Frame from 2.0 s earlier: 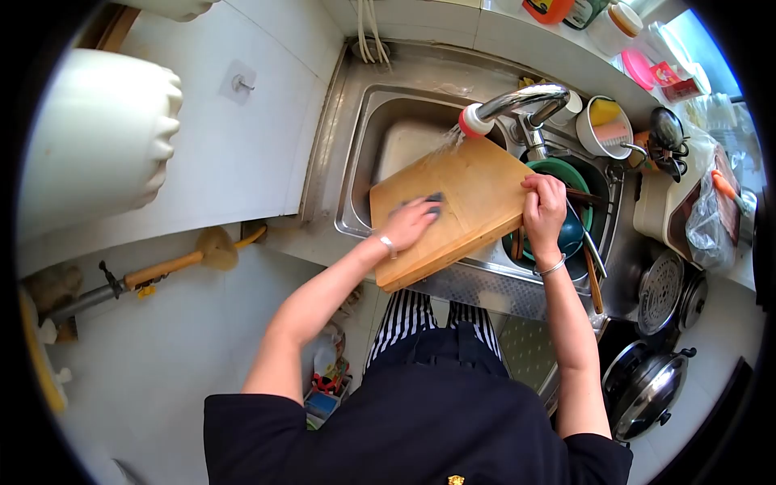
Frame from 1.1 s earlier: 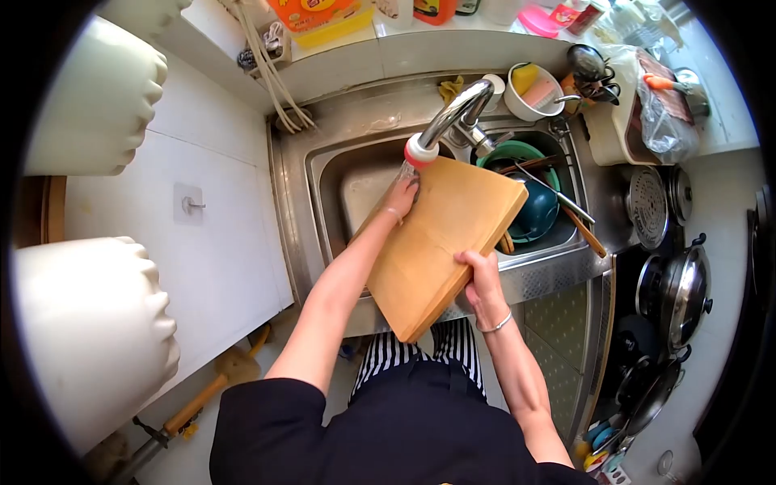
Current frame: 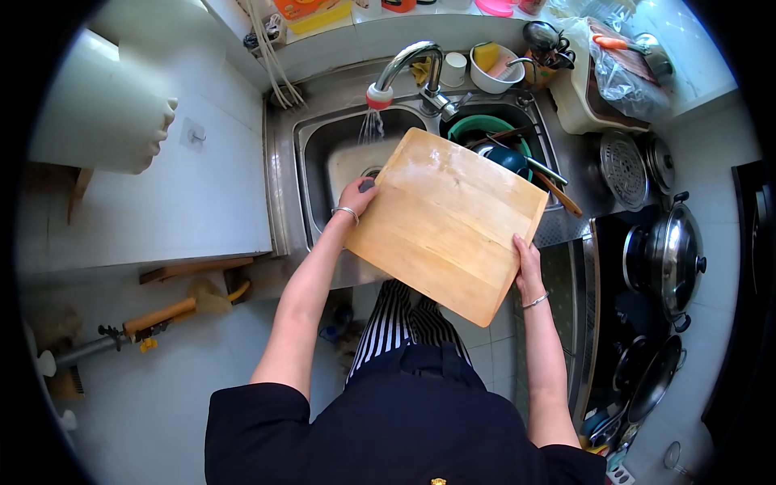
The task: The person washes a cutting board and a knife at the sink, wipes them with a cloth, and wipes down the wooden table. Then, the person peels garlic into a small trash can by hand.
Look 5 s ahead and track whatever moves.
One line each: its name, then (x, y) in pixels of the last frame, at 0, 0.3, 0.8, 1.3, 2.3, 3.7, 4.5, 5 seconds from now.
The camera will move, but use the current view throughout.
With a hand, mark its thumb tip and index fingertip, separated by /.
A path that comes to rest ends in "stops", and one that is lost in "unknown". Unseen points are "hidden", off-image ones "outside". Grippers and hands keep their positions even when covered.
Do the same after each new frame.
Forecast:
light wooden cutting board: (447, 223) (445, 217) (433, 204) stops
small gray dishcloth: (366, 186) (365, 186) (354, 170) (363, 174) (339, 163) (324, 175) (342, 172) (319, 176)
left hand: (379, 188)/(375, 183) (377, 188)/(371, 182) (347, 149)/(348, 151) (357, 160)/(363, 163) (313, 141)/(316, 139) (338, 182)/(343, 179) (334, 183)/(335, 157) (336, 178)/(329, 179)
right hand: (516, 236)/(512, 235) (521, 240)/(533, 238) (429, 156)/(429, 149) (461, 93)/(465, 102) (344, 153)/(340, 152) (327, 166)/(315, 159) (335, 178)/(339, 173) (318, 169)/(319, 162)

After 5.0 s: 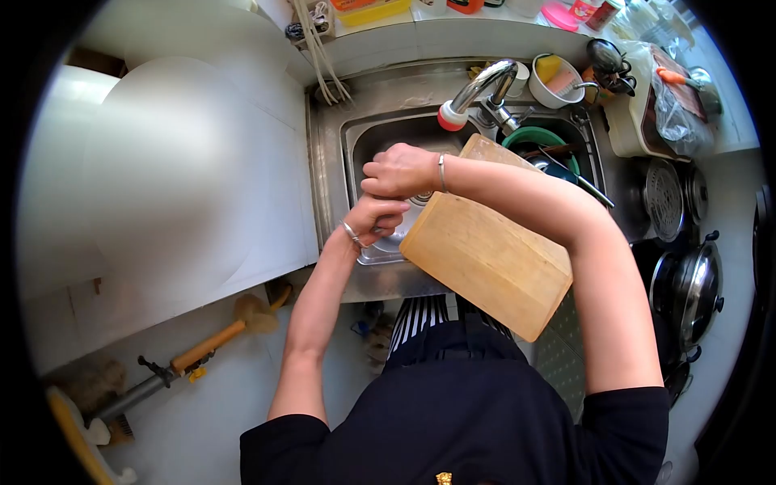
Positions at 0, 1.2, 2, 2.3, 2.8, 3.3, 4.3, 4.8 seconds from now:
small gray dishcloth: (386, 201) (562, 205) (446, 197) (552, 177) (487, 174) (461, 147) (434, 258) (445, 271)
left hand: (406, 206)/(397, 206) (433, 204)/(420, 184) (426, 209)/(431, 199) (429, 213)/(431, 199) (431, 212)/(433, 199) (428, 206)/(434, 201) (419, 206)/(432, 206) (423, 212)/(432, 204)
right hand: (384, 192)/(385, 184) (561, 222)/(573, 204) (464, 209)/(457, 196) (553, 191)/(555, 181) (501, 189)/(499, 175) (467, 164)/(463, 154) (452, 267)/(448, 257) (450, 292)/(446, 284)

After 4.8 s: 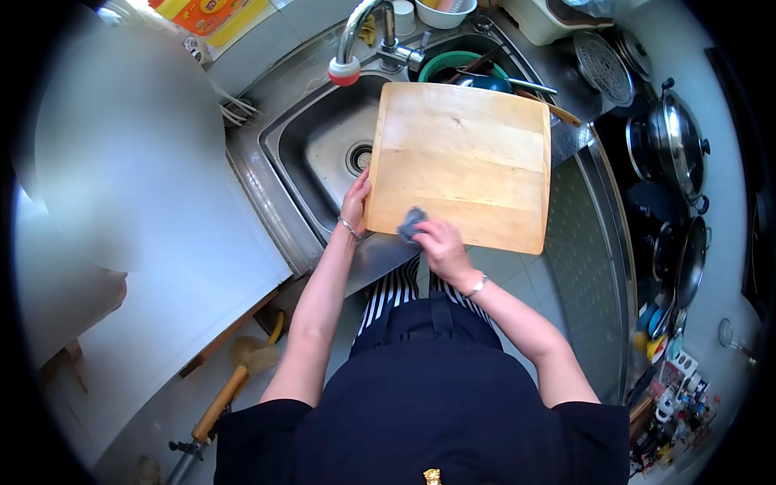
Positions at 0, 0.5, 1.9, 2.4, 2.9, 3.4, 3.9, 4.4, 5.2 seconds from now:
small gray dishcloth: (412, 224) (374, 105) (273, 93) stops
left hand: (367, 179)/(373, 167) (336, 177)/(372, 174) (270, 118)/(266, 94) (286, 107)/(276, 95) (348, 173)/(343, 165) (368, 168)/(362, 158) (508, 177)/(509, 158) (632, 347)/(634, 346) (613, 441)/(610, 441)
right hand: (427, 243)/(419, 236) (381, 97)/(372, 94) (283, 119)/(289, 107) (280, 100)/(283, 96) (386, 162)/(389, 136) (520, 193)/(515, 185) (541, 197)/(536, 182) (623, 390)/(625, 369) (602, 452)/(605, 448)

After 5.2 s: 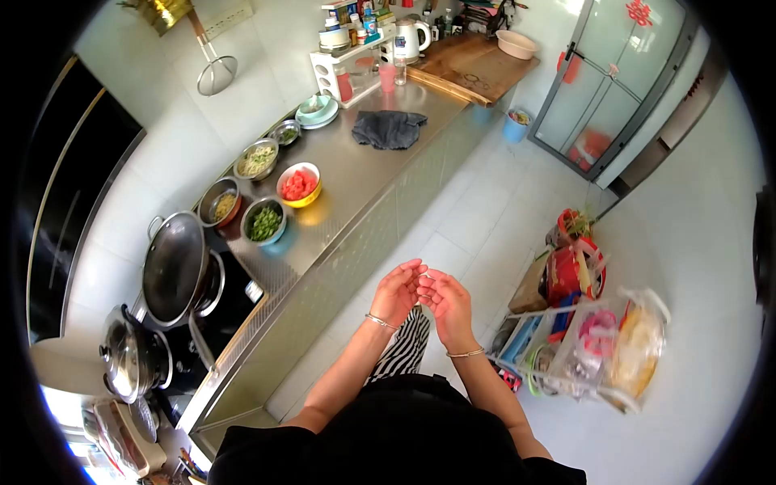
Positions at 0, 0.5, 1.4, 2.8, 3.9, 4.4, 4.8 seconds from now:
large dark blue-gray towel: (388, 129) (388, 129) (427, 144) (320, 474) outside outside outside
left hand: (407, 270)/(417, 262) (394, 145)/(392, 147) (409, 152)/(418, 146) outside/(301, 477) outside unknown
right hand: (441, 282)/(431, 273) (415, 147)/(415, 136) (425, 125)/(417, 131) (321, 482)/(300, 481) outside outside outside

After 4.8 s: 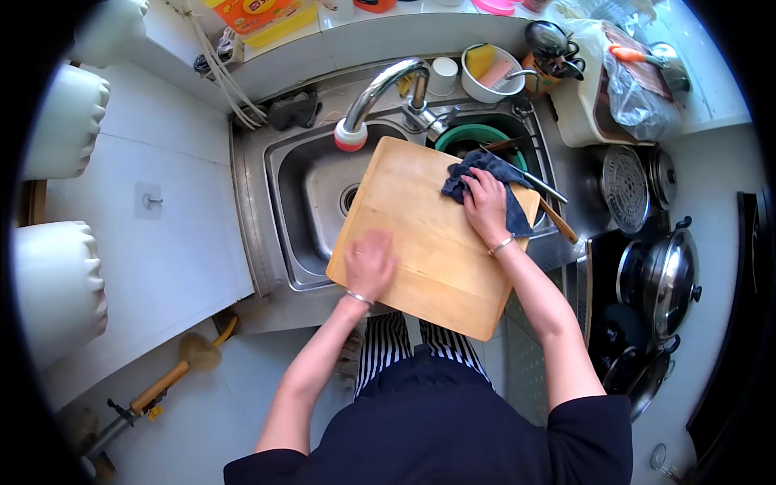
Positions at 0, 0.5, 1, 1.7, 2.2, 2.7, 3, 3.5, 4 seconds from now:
light wooden cutting board: (430, 234) (439, 236) (440, 237) (461, 247) stops
large dark blue-gray towel: (487, 188) (414, 172) (386, 173) (429, 263) (468, 230) (498, 182) (540, 266) (423, 290) (427, 289)
left hand: (400, 266)/(394, 237) (356, 224)/(352, 226) (352, 229)/(355, 228) (386, 246)/(380, 222) (389, 243)/(374, 219) (391, 242)/(375, 218) (392, 241)/(379, 217) (391, 242)/(380, 217) (425, 277)/(426, 254)
right hand: (469, 193)/(467, 179) (391, 186)/(382, 174) (373, 182)/(366, 175) (411, 304)/(405, 285) (446, 254)/(439, 247) (494, 184)/(490, 178) (533, 272)/(534, 260) (396, 279)/(414, 264) (520, 307)/(547, 300)

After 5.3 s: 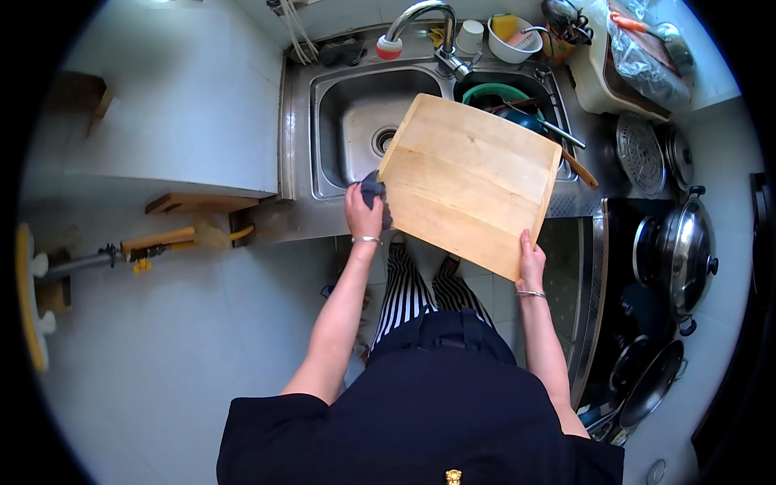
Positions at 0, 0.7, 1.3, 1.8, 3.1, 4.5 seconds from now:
light wooden cutting board: (470, 182) (471, 184) (466, 186) (548, 334) outside outside
large dark blue-gray towel: (373, 198) (392, 229) (370, 172) (442, 262) (488, 482) hidden
left hand: (375, 197)/(359, 184) (366, 202)/(383, 203) (380, 148)/(384, 155) (469, 224)/(480, 237) (512, 475)/(502, 481) unknown
right hand: (525, 231)/(517, 235) (516, 233)/(512, 236) (512, 252)/(511, 254) (513, 435)/(519, 430) outside outside

